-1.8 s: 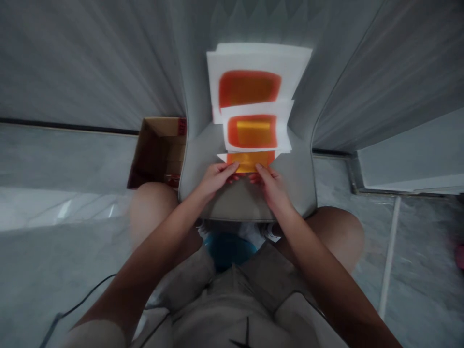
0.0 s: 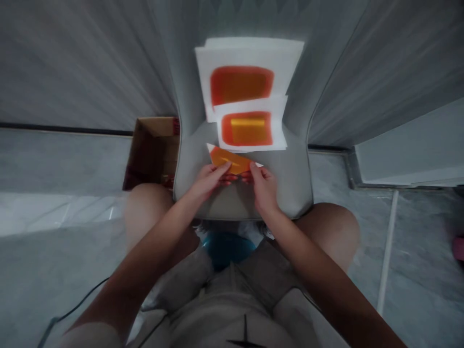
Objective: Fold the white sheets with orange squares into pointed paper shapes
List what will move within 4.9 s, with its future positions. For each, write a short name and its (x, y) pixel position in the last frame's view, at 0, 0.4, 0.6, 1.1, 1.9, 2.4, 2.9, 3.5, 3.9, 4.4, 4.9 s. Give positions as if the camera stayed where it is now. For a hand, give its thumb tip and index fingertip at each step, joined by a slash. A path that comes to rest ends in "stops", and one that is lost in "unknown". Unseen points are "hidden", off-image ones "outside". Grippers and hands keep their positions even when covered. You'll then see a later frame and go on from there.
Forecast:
pointed folded orange and white paper: (233, 161) (232, 162) (232, 163) (230, 160) (230, 169) (243, 195) (246, 197) (243, 198) (232, 189) (225, 195) (226, 193)
left hand: (234, 160)/(234, 167) (231, 158)/(233, 171) (231, 158)/(232, 171) (242, 166)/(240, 176) (232, 177)/(230, 187) (231, 203)/(228, 209) (233, 212)/(231, 215) (228, 208)/(227, 212) (217, 201)/(226, 201) (224, 198)/(227, 201) (216, 199)/(220, 200)
right hand: (253, 160)/(249, 172) (259, 160)/(254, 172) (259, 159)/(254, 173) (249, 161)/(243, 178) (232, 184)/(231, 194) (242, 197)/(241, 204) (249, 195)/(244, 194) (263, 186)/(259, 187) (259, 198)/(251, 196) (250, 204)/(244, 204) (248, 206)/(246, 205)

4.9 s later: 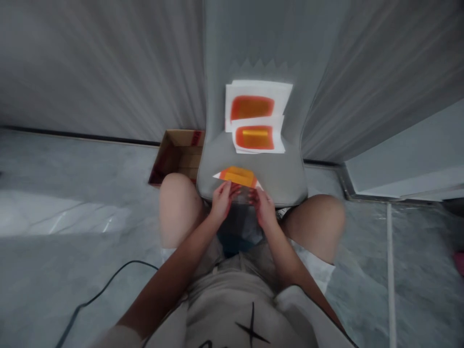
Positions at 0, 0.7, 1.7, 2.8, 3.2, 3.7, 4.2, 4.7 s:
pointed folded orange and white paper: (239, 177) (232, 178) (237, 186) (239, 186) (237, 192) (236, 200) (219, 182) (214, 151)
left hand: (232, 179)/(234, 183) (231, 179)/(230, 180) (221, 173)/(226, 172) (229, 177)/(230, 176) (223, 183)/(224, 181) (225, 201)/(227, 203) (211, 191)/(211, 191) (214, 159)/(207, 160)
right hand: (256, 186)/(253, 190) (247, 191)/(245, 188) (250, 190)/(245, 198) (249, 188)/(246, 189) (247, 195)/(246, 194) (251, 195)/(249, 193) (263, 195)/(260, 196) (261, 189)/(256, 196)

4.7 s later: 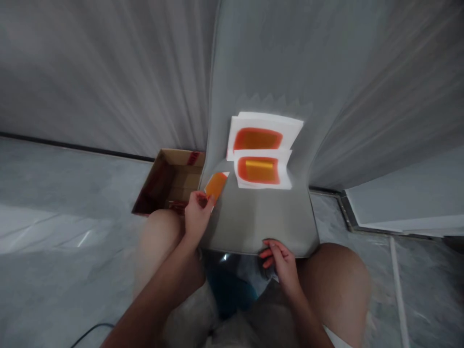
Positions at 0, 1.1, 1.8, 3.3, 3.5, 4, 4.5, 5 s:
white sheet with orange square: (260, 169) (259, 170) (273, 208) (271, 208) (281, 184) (264, 228) (261, 232) (258, 228)
left hand: (214, 196)/(206, 197) (212, 196)/(212, 198) (211, 195)/(211, 198) (210, 195)/(209, 194) (226, 201)/(219, 189) (235, 224)/(241, 209) (232, 234)/(241, 233) (228, 238)/(242, 236)
right hand: (270, 240)/(263, 242) (254, 176)/(251, 175) (282, 237)/(278, 230) (302, 193)/(293, 191) (321, 200)/(311, 193) (284, 256)/(276, 253) (290, 255)/(281, 251) (289, 260)/(281, 256)

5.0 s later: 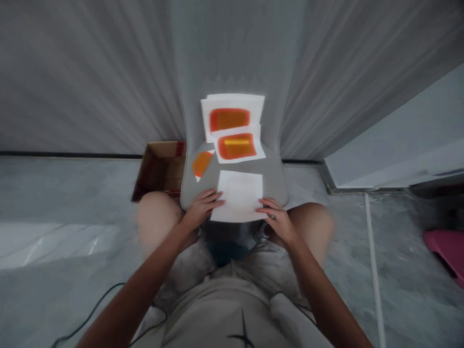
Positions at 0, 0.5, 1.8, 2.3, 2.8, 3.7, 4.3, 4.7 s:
white sheet with orange square: (239, 196) (240, 190) (242, 184) (242, 186) (242, 189) stops
left hand: (213, 206)/(225, 203) (221, 189)/(216, 180) (235, 195)/(237, 183) (233, 196)/(237, 188) (232, 197)/(237, 188) (235, 198)/(239, 188) (235, 198)/(238, 187) (234, 199)/(234, 184)
right hand: (262, 213)/(256, 212) (257, 188)/(257, 190) (249, 189)/(249, 182) (251, 193)/(250, 186) (255, 193)/(252, 186) (257, 193)/(256, 186) stops

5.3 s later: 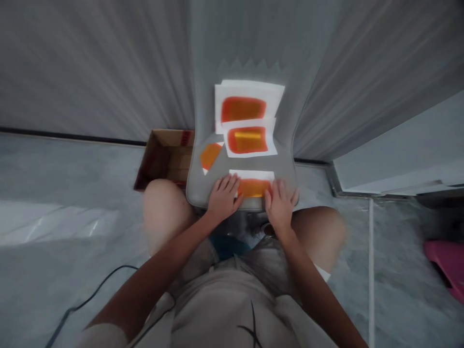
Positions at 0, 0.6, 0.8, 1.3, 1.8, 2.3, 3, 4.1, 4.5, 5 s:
white sheet with orange square: (252, 186) (252, 185) (251, 186) (254, 183) (241, 178) (236, 180) (240, 182) (240, 194) (242, 189) (243, 184)
left hand: (242, 194)/(243, 177) (239, 191)/(240, 174) (234, 190)/(234, 173) (245, 201)/(252, 183) (252, 206)/(258, 189) (248, 205)/(253, 189) (221, 201)/(213, 182) (227, 205)/(235, 192) (228, 199)/(231, 196) (232, 191)/(243, 185)
right hand: (267, 191)/(273, 178) (265, 201)/(274, 186) (264, 201)/(273, 187) (264, 199)/(273, 185) (264, 198)/(272, 185) (252, 204)/(254, 188) (254, 207)/(256, 193) (257, 210)/(252, 202) (260, 199)/(257, 200) (261, 184)/(261, 179)

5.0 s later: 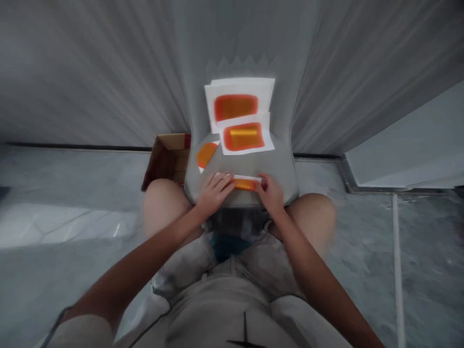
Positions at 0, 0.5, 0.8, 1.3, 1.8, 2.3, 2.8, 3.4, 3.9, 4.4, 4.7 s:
left hand: (227, 189)/(237, 183) (231, 196)/(240, 183) (232, 195)/(238, 180) (232, 195)/(238, 183) (230, 195)/(236, 183) (231, 195)/(236, 183) (231, 195)/(237, 183) (231, 194)/(237, 183) (231, 196)/(233, 180) (226, 197)/(223, 179) (224, 199)/(225, 181)
right hand: (257, 181)/(258, 176) (245, 192)/(244, 180) (245, 193)/(247, 182) (246, 193)/(249, 182) (246, 192)/(248, 181) (247, 192)/(248, 182) (248, 193)/(248, 182) (248, 193)/(248, 181) (247, 193)/(248, 181) (247, 199)/(260, 184) (216, 199)/(224, 180)

